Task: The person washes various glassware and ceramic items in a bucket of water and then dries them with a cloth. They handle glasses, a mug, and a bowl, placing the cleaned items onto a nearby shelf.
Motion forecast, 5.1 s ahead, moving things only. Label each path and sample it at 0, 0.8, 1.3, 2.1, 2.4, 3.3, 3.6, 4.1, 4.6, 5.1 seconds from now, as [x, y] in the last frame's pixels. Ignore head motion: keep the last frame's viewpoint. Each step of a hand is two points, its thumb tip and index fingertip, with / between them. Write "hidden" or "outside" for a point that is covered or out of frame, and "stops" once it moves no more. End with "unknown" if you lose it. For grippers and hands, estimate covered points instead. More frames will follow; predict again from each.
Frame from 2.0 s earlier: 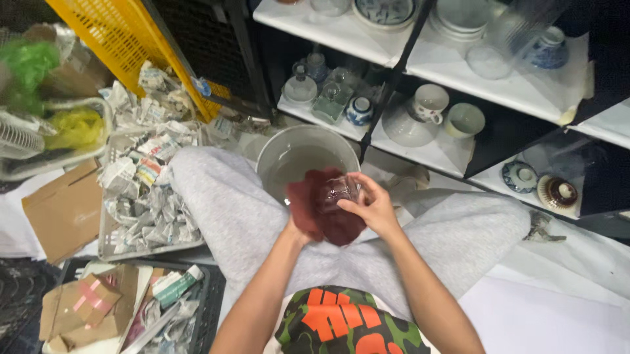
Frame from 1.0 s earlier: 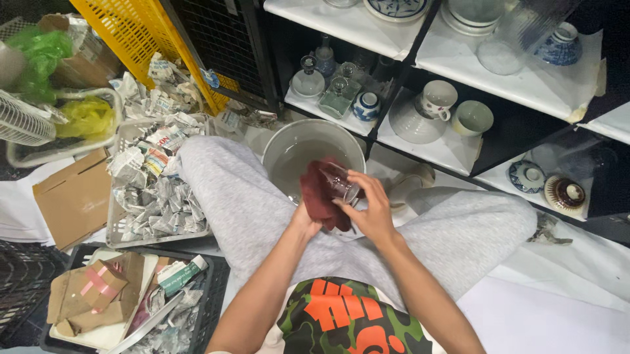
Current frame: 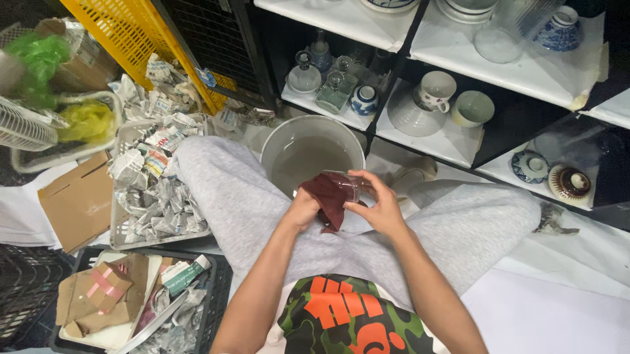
dark red cloth: [326, 198] [326, 202] [330, 197] [328, 200] [323, 199] [332, 220] [330, 215] [331, 222] [338, 212] [335, 210]
small clear drinking glass: [343, 188] [344, 193] [350, 184] [343, 193] [341, 197] [337, 200] [337, 199] [331, 202] [330, 200] [336, 189]
left hand: [334, 199]/[336, 188] [327, 190]/[335, 181] [335, 192]/[336, 182] [329, 196]/[335, 185] [317, 177]/[326, 179] [338, 202]/[337, 191] [333, 200]/[339, 189] [332, 201]/[336, 191] [331, 196]/[338, 181] [326, 198]/[330, 184]
right hand: [345, 206]/[352, 172] [351, 206]/[347, 186] [348, 190]/[357, 166] [344, 211]/[344, 182] [341, 213]/[336, 187] [351, 218]/[347, 187] [351, 216]/[348, 185] [348, 222]/[339, 185] [374, 193]/[364, 187] [359, 197]/[357, 179]

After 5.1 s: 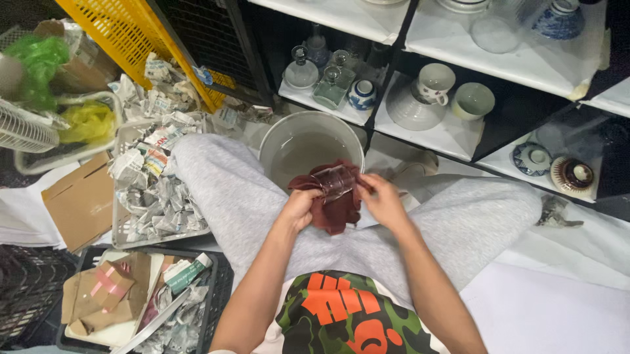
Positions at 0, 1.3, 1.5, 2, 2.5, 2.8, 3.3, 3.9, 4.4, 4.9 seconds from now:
dark red cloth: [333, 204] [332, 206] [329, 196] [346, 171] [355, 145] [355, 142] [352, 146] [324, 152] [308, 158] [304, 176]
small clear drinking glass: [334, 183] [451, 130] [464, 113] hidden hidden hidden hidden [467, 105] stops
left hand: [324, 191]/[328, 177] [321, 180]/[337, 178] [320, 173]/[338, 170] [337, 147]/[361, 146] [346, 129]/[375, 133] [343, 124]/[373, 129] [334, 124]/[368, 127] [295, 135]/[353, 125] [279, 149]/[329, 127] [282, 168]/[321, 150]
right hand: [357, 190]/[355, 172] [435, 133]/[463, 133] [443, 120]/[486, 113] [444, 100]/[466, 94] [437, 99]/[449, 94] [433, 98]/[443, 98] [429, 106]/[454, 90] outside [440, 22]/[445, 18] outside

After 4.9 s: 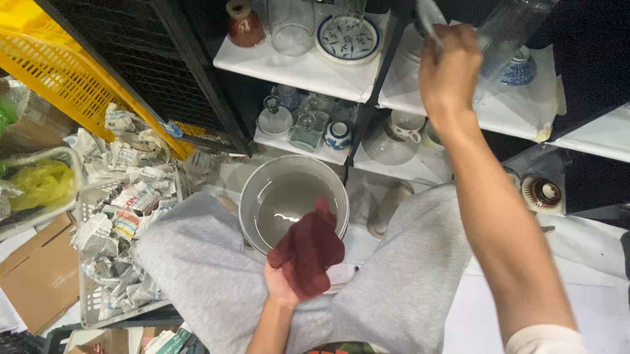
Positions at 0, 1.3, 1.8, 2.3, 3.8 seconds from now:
dark red cloth: [309, 251] [293, 246] [299, 244] [298, 241] [299, 233]
small white ceramic dish: [430, 18] [307, 225] [309, 220] [315, 227] [328, 231]
left hand: [286, 248]/[321, 220] [299, 236]/[300, 222] [297, 232]/[301, 220] [306, 236]/[305, 223] [298, 238]/[300, 224]
right hand: [431, 44]/[433, 30] [325, 261]/[327, 215] [330, 250]/[325, 228] [324, 273]/[318, 227] [320, 270]/[331, 220]

